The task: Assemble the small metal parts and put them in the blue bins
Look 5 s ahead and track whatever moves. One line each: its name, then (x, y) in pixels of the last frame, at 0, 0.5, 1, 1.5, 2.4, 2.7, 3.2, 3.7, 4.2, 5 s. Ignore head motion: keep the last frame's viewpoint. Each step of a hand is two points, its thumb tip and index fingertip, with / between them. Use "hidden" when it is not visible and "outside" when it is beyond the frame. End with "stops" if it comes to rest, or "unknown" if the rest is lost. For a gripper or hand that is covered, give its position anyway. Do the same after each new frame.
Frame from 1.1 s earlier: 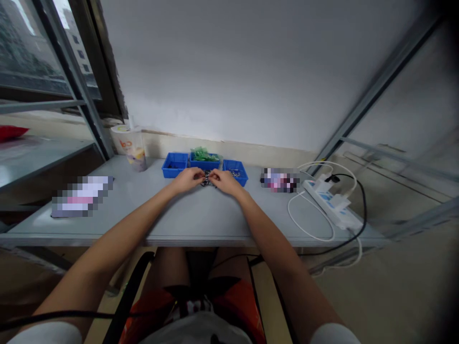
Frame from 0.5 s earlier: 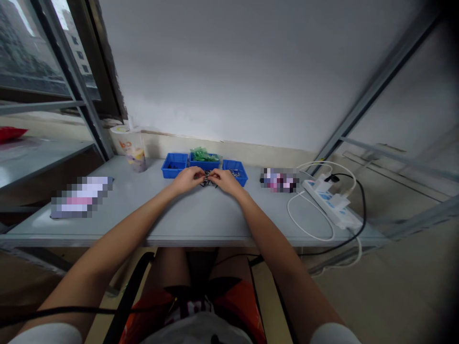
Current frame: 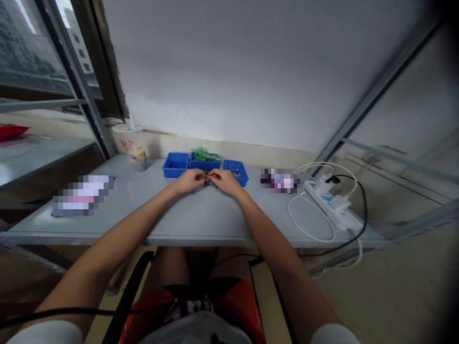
left hand: (205, 180)/(205, 182) (207, 182)/(209, 180) (184, 165)/(185, 160) (199, 185)/(201, 187) (206, 181)/(207, 182) (205, 180)/(207, 179) (203, 176)/(204, 176) (203, 176)/(205, 175) (207, 178)/(207, 177) (205, 182)/(206, 181)

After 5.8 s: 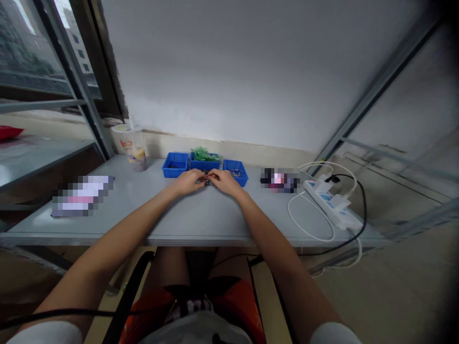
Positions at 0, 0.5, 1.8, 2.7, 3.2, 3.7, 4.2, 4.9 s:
small metal part: (207, 175) (208, 175) (206, 173) (207, 174) (206, 173) (197, 171) hidden hidden
left hand: (204, 182)/(205, 182) (206, 179)/(207, 178) (205, 180)/(205, 181) (209, 180)/(210, 178) (206, 177)/(207, 175) (198, 174)/(199, 173) (173, 163)/(171, 164) (196, 172)/(197, 171)
right hand: (209, 177)/(206, 178) (209, 181)/(207, 183) (208, 176)/(207, 176) (207, 181)/(207, 183) (210, 178)/(208, 179) (210, 177)/(208, 178) (212, 182)/(210, 182) (218, 187)/(214, 189)

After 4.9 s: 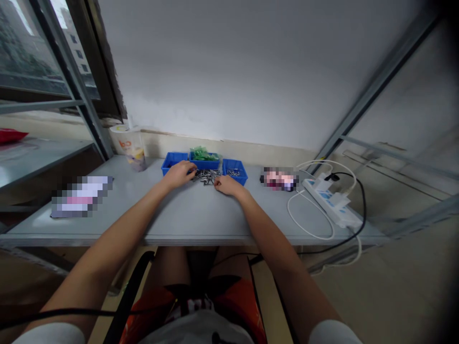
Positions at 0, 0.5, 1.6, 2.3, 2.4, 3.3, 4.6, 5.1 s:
left hand: (195, 172)/(197, 170) (201, 181)/(202, 182) (203, 179)/(204, 179) stops
right hand: (217, 187)/(214, 189) (217, 185)/(219, 185) (209, 180)/(209, 180) (208, 178)/(205, 179) (207, 178)/(204, 179) (208, 181)/(206, 183) stops

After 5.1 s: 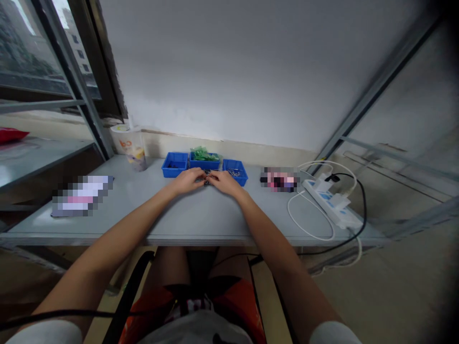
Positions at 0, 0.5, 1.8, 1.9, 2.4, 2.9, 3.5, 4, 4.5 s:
small metal part: (207, 175) (206, 176) (208, 176) (208, 176) (205, 176) (206, 177) (207, 177) (206, 177) (226, 167)
right hand: (208, 178)/(207, 181) (207, 179)/(205, 178) (207, 183)/(205, 185) (207, 182)/(206, 184) (208, 179)/(205, 181) (209, 178)/(207, 181) (210, 180)/(206, 177) (210, 182)/(205, 183) (226, 169)/(222, 167)

